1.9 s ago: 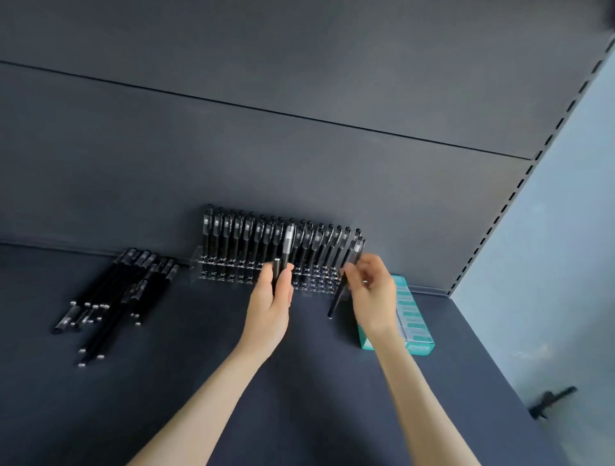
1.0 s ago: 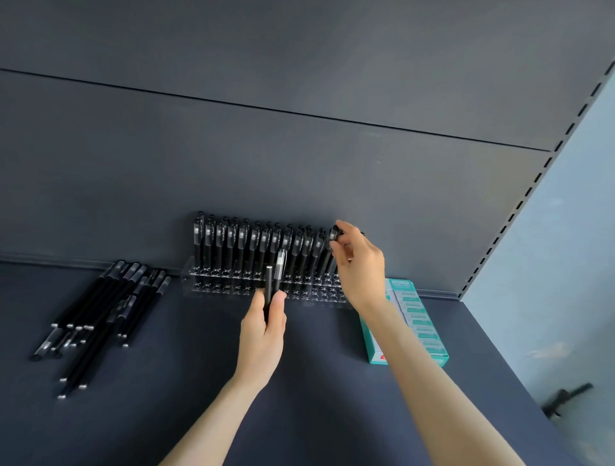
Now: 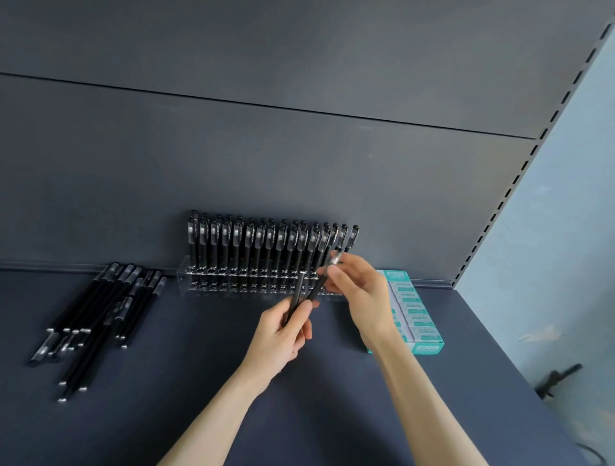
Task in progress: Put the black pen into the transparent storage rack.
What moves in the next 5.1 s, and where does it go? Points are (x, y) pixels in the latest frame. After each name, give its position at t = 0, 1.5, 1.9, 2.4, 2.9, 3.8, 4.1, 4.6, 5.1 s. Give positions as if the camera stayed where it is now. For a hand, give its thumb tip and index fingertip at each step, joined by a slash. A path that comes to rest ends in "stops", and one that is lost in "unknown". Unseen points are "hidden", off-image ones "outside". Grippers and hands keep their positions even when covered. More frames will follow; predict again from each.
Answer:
black pen with clear cap: (320, 282) (332, 254) (328, 254) (328, 254) hidden hidden hidden hidden hidden
black pen with clear cap: (292, 304) (272, 293) (278, 306) (317, 288) (349, 257) (340, 252) (339, 256) (338, 257) hidden
left hand: (310, 303)/(319, 308) (280, 287)/(293, 299) (276, 282)/(291, 285) (296, 306)/(296, 301) (235, 274)/(172, 262) (230, 271)/(179, 257) (231, 271)/(179, 257) (221, 274)/(172, 262) (83, 317)/(70, 310)
right hand: (330, 268)/(327, 257) (338, 243)/(339, 227) (330, 274)/(328, 277) (333, 281)/(337, 264) (358, 248)/(370, 228) (346, 242)/(348, 222) (346, 245)/(346, 227) (346, 255)/(347, 238) (192, 304)/(189, 303)

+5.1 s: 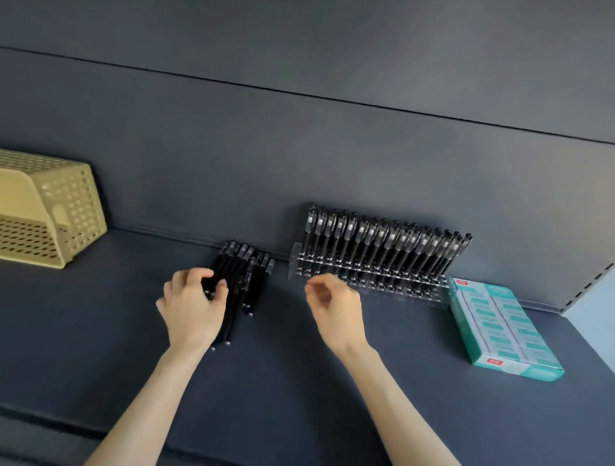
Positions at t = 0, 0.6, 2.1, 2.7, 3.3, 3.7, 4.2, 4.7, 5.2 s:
black pen with clear cap: hidden hidden (379, 274) (485, 267) (462, 257) (459, 262) (463, 263) hidden hidden
black pen with clear cap: hidden hidden (343, 283) (394, 286) (389, 278) (391, 278) (390, 276) (335, 267) (318, 220)
black pen with clear cap: hidden hidden (334, 281) (389, 286) (385, 280) (385, 281) (386, 280) (315, 274) (249, 256)
left hand: (220, 283)/(209, 275) (227, 259)/(212, 258) (358, 301)/(347, 305) (406, 288)/(393, 306) (397, 283)/(400, 293) (398, 285)/(402, 296) (401, 284)/(405, 295) (329, 280)/(338, 286) (254, 256)/(269, 267)
right hand: (309, 287)/(306, 285) (243, 263)/(273, 259) (378, 266)/(382, 267) (495, 254)/(519, 242) (471, 246)/(478, 230) (469, 253)/(471, 239) (456, 263)/(457, 257) (338, 255)/(348, 237) (324, 208)/(334, 191)

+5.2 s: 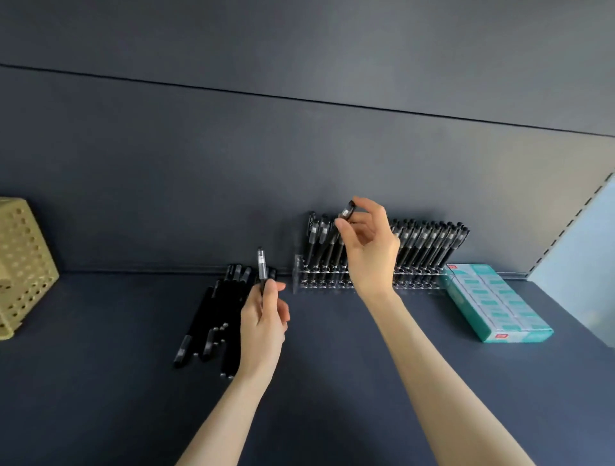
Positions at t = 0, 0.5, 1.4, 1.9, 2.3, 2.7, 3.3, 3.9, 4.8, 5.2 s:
black pen with clear cap: (333, 231) (322, 235) (314, 251) (313, 250) (313, 250) (313, 250) hidden hidden hidden hidden
black pen with clear cap: (263, 281) (270, 280) (275, 281) (321, 284) (329, 278) (345, 233) (322, 247) (323, 251) hidden hidden
left hand: (270, 280)/(287, 289) (276, 280)/(292, 291) (282, 282)/(295, 293) (321, 298)/(329, 303) (325, 303)/(322, 300) (307, 274)/(291, 249) (305, 272)/(302, 256) (274, 283)/(269, 275) (225, 302)/(197, 310) (195, 279)/(196, 301)
right hand: (339, 218)/(351, 199) (326, 220)/(333, 201) (318, 241)/(318, 224) (325, 266)/(327, 252) (332, 261)/(335, 238) (349, 217)/(362, 199) (327, 239)/(329, 222) (326, 258)/(324, 250) (252, 290)/(265, 291) (259, 281)/(260, 294)

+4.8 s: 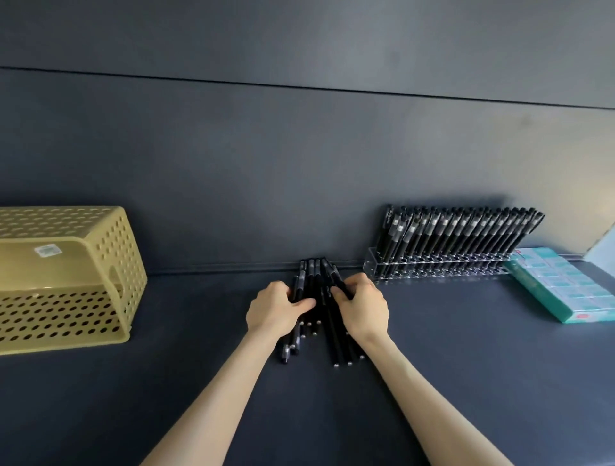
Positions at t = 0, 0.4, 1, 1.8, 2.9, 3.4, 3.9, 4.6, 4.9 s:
black pen with clear cap: (342, 287) (339, 281) (389, 288) (447, 228) (429, 240) (426, 242) hidden hidden hidden
black pen with clear cap: (293, 293) (288, 288) (369, 259) (406, 257) (409, 261) (458, 251) (451, 227) (444, 239) (452, 235)
black pen with clear cap: hidden hidden (362, 276) (397, 277) (398, 276) (412, 289) (400, 283) (409, 279) (437, 284)
left hand: (314, 296)/(288, 305) (286, 276)/(287, 297) (389, 265)/(383, 280) (407, 259)/(416, 264) (416, 269)/(418, 280) (426, 276)/(433, 282) (410, 271)/(418, 272) (421, 273)/(429, 278) (453, 284)/(448, 292)
right hand: (335, 283)/(345, 284) (343, 275)/(343, 287) (401, 301)/(400, 299) (449, 229)/(468, 193) (436, 234)/(437, 220) (469, 226)/(478, 210) (453, 210)/(457, 196) (441, 230)/(441, 216) (438, 256)/(444, 249)

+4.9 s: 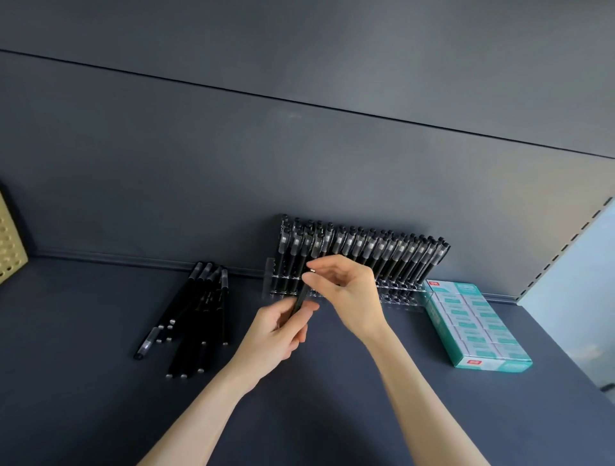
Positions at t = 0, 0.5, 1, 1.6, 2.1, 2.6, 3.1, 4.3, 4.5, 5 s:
black pen with clear cap: (299, 303) (291, 299) (337, 283) (339, 242) (331, 256) (327, 260) hidden hidden hidden hidden
black pen with clear cap: hidden hidden hidden hidden hidden hidden hidden (227, 288) (228, 284) (314, 297)
black pen with clear cap: hidden hidden hidden hidden hidden hidden hidden (191, 283) (188, 278) (266, 272)
black pen with clear cap: hidden hidden hidden hidden hidden hidden hidden (183, 281) (179, 277) (255, 282)
left hand: (313, 305)/(316, 314) (278, 291)/(273, 284) (280, 280)/(262, 253) (284, 275)/(271, 256) (284, 275)/(272, 256) (285, 276)/(271, 260) (198, 296)/(173, 289) (193, 290)/(174, 292) (184, 281)/(174, 293) (270, 281)/(270, 295)
right hand: (303, 273)/(306, 266) (314, 315)/(313, 305) (327, 282)/(340, 251) (337, 236)/(354, 211) (332, 245)/(337, 225) (332, 253)/(334, 231) (255, 295)/(254, 291) (222, 280)/(230, 285) (223, 277)/(225, 282) (313, 278)/(303, 272)

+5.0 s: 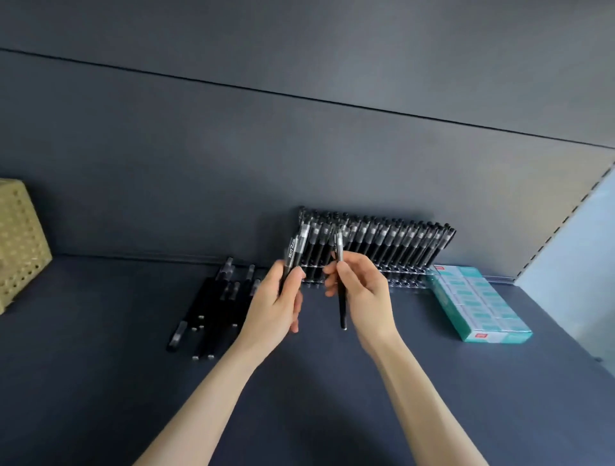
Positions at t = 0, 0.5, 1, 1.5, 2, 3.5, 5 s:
black pen with clear cap: (341, 281) (405, 281) (387, 253) (365, 236) (356, 249) (365, 248) (365, 248)
black pen with clear cap: (296, 259) (380, 294) (334, 266) (325, 257) (323, 264) (373, 241) (382, 250)
black pen with clear cap: (286, 269) (371, 300) (324, 277) (317, 274) (316, 275) (328, 280) (401, 238)
left hand: (301, 267)/(300, 280) (396, 306)/(397, 318) (344, 272)/(329, 297) (328, 270)/(326, 284) (327, 271)/(325, 288) (335, 277)/(340, 286) (322, 270)/(278, 251)
right hand: (339, 263)/(330, 258) (412, 256)/(404, 249) (398, 229)/(400, 223) (371, 222)/(378, 205) (360, 237)/(360, 221) (379, 227)/(386, 208) (410, 226)/(419, 210)

